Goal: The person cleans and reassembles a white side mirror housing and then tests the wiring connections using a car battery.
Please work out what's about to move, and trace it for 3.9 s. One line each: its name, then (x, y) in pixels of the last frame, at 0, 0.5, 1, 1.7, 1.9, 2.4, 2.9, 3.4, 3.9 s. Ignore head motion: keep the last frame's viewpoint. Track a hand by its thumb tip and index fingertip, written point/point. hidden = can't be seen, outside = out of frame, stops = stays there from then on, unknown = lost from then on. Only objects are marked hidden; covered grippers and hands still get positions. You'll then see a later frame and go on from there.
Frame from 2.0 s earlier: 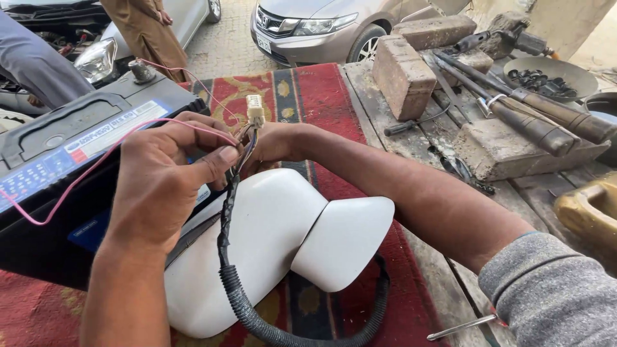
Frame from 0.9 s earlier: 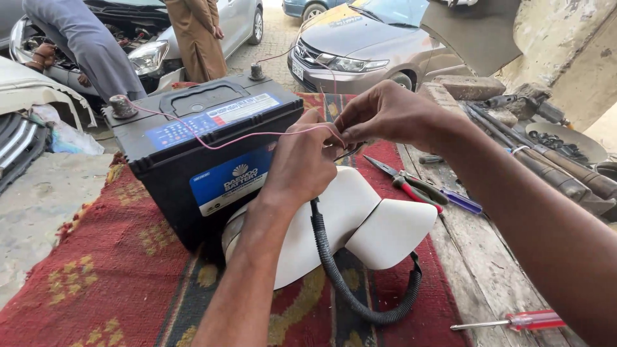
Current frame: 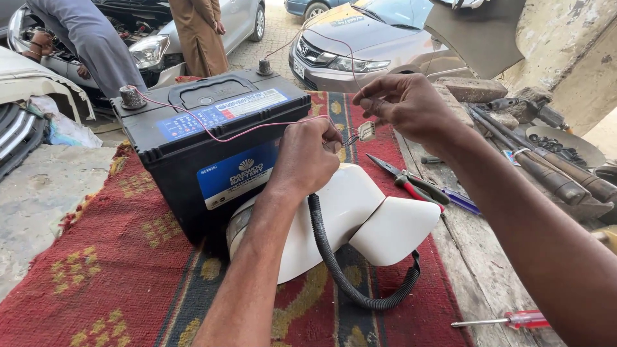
black side mirror wiring harness with white plug: (324, 251) (321, 250) (319, 249) (315, 247) (314, 248) (310, 249) (318, 252) stops
thin pink test wire: (335, 40) (343, 49) (353, 47) (361, 42) (362, 38) (356, 65) (344, 74) stops
right hand: (359, 105)/(357, 100) (362, 116)/(362, 110) (369, 108)/(370, 110) (385, 96)/(380, 88) (378, 108)/(377, 91) (363, 109)/(357, 92) (349, 120)/(347, 109) (349, 124)/(345, 117) (347, 127)/(343, 120)

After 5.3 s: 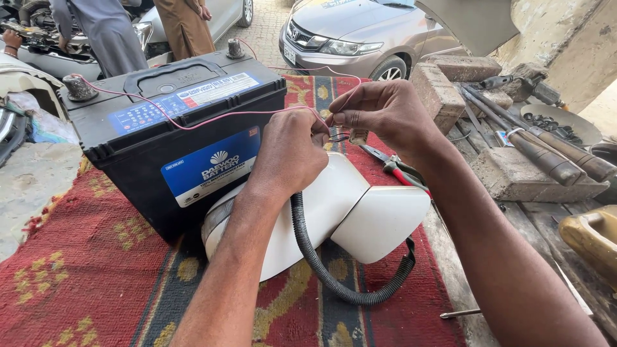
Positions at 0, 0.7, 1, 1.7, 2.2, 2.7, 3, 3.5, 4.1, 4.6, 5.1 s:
thin pink test wire: (186, 128) (184, 125) (184, 125) (184, 126) (186, 129) (187, 130) (188, 128) (195, 113) (196, 119) (193, 121) (189, 125)
thin pink test wire: (323, 67) (325, 77) (325, 77) (335, 67) (319, 89) (316, 90) (315, 90) (326, 75) (323, 73) (319, 81) (318, 84)
left hand: (321, 129)/(326, 132) (314, 139)/(323, 139) (312, 142)/(322, 145) (314, 137)/(320, 140) (317, 136)/(324, 137) (316, 131)/(325, 132) (320, 133)/(327, 132) (320, 131)/(326, 106) (319, 130)/(324, 118) (322, 129)/(328, 122) (312, 124)/(319, 122)
right hand: (333, 123)/(333, 109) (329, 123)/(330, 115) (328, 123)/(331, 115) (358, 94)/(365, 63) (332, 133)/(329, 128) (325, 131)/(323, 122) (328, 131)/(324, 121) (339, 113)/(335, 104) (334, 117)/(331, 107) (329, 126)/(324, 115) (335, 120)/(324, 105)

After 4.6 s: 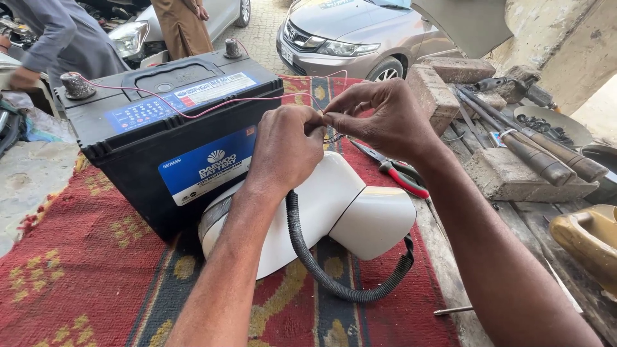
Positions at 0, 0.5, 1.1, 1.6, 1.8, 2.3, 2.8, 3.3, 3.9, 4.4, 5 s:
thin pink test wire: (193, 117) (188, 120) (178, 115) (180, 115) (182, 116) (182, 117) (182, 118) (178, 116) (173, 114) stops
left hand: (321, 125)/(326, 118) (311, 121)/(317, 119) (312, 121)/(311, 127) stops
right hand: (328, 122)/(323, 111) (334, 116)/(322, 102) (318, 123)/(324, 116) (318, 126)/(322, 122) (318, 131)/(319, 125) (325, 136)/(317, 129) (330, 137)/(315, 129) (331, 136)/(316, 127) (327, 137)/(316, 127) stops

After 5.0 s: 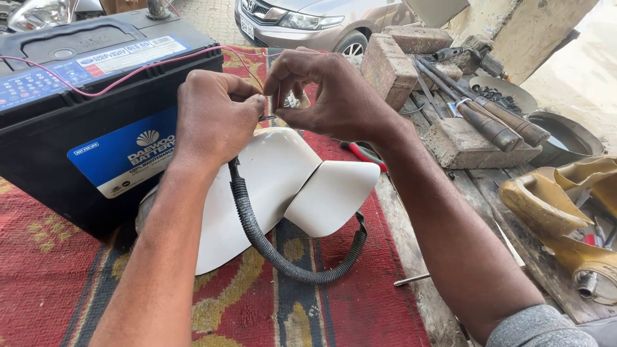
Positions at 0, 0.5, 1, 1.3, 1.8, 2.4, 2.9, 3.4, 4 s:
black side mirror wiring harness with white plug: (252, 231) (255, 231) (255, 234) (255, 236) (266, 240) (267, 187) (280, 232) (317, 229) (317, 229)
thin pink test wire: (96, 94) (102, 98) (112, 102) (117, 102) (121, 112) outside (109, 186) stops
thin pink test wire: (258, 55) (263, 19) (268, 31) (260, 56) (214, 35) stops
left hand: (266, 100)/(265, 102) (262, 101)/(266, 104) (265, 100)/(275, 93) (269, 97)/(275, 92) (285, 106)/(287, 97) (287, 118)/(292, 123) (279, 100)/(296, 94) (310, 134)/(307, 127) (299, 123)/(300, 123)
right hand: (277, 113)/(266, 100) (292, 70)/(290, 65) (312, 80)/(295, 73) (307, 59)/(287, 56) (272, 93)/(267, 82) (65, 304)/(9, 266) (306, 135)/(299, 115) (387, 80)/(376, 60) (318, 116)/(312, 125)

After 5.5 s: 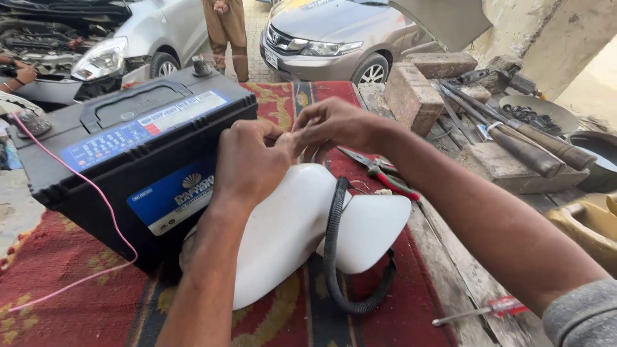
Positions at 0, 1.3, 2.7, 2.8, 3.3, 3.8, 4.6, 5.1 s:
black side mirror wiring harness with white plug: (330, 255) (301, 245) (276, 250) (275, 251) (272, 258) (283, 259) (280, 211) (290, 243)
thin pink test wire: (121, 234) (121, 234) (121, 234) (121, 234) (121, 234) (121, 234) (171, 142) (190, 95)
thin pink test wire: hidden (312, 70) (295, 28) (295, 30) (298, 34) (300, 46) (304, 69) (304, 69)
left hand: (285, 134)/(290, 135) (285, 149)/(310, 126) (307, 125)/(299, 106) (308, 124)/(297, 92) (306, 122)/(311, 114) (310, 126)/(314, 133) (317, 126)/(317, 133) (317, 119)/(315, 124)
right hand: (293, 141)/(291, 137) (344, 108)/(349, 104) (332, 97)/(333, 94) (333, 102)/(334, 98) (343, 100)/(341, 95) (301, 79)/(294, 73) (80, 256)/(62, 257) (328, 114)/(335, 100)

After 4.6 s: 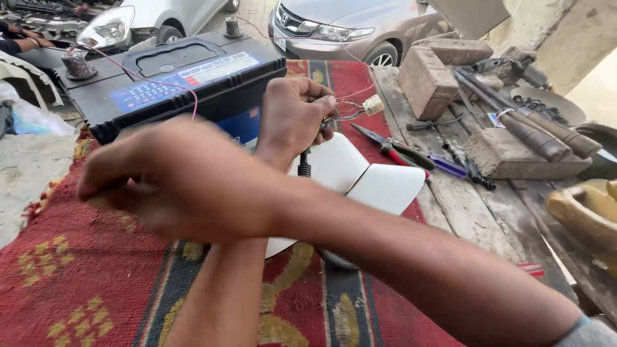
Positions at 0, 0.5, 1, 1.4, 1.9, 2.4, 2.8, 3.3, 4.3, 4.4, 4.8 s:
black side mirror wiring harness with white plug: (305, 170) (299, 213) (301, 213) (304, 214) (307, 218) (312, 218) stops
thin pink test wire: (193, 96) (211, 54) (205, 52) (199, 43) (214, 45) (202, 41) (203, 42) (202, 37) (193, 24) (192, 23) (191, 29)
left hand: (333, 99)/(334, 106) (335, 92)/(332, 97) (332, 89)/(331, 94) (334, 93)/(333, 95) (327, 94)/(328, 86) (326, 100)/(333, 92) (324, 103)/(332, 92) (331, 102)/(332, 96) (324, 94)/(325, 106) stops
right hand: (100, 202)/(83, 201) (353, 80)/(360, 67) (352, 94)/(341, 88) (370, 70)/(338, 69) (354, 80)/(339, 78) (365, 82)/(342, 82) (358, 88)/(347, 84) (354, 84)/(342, 80) (340, 93)/(323, 98) (344, 92)/(321, 100) (341, 100)/(331, 64)

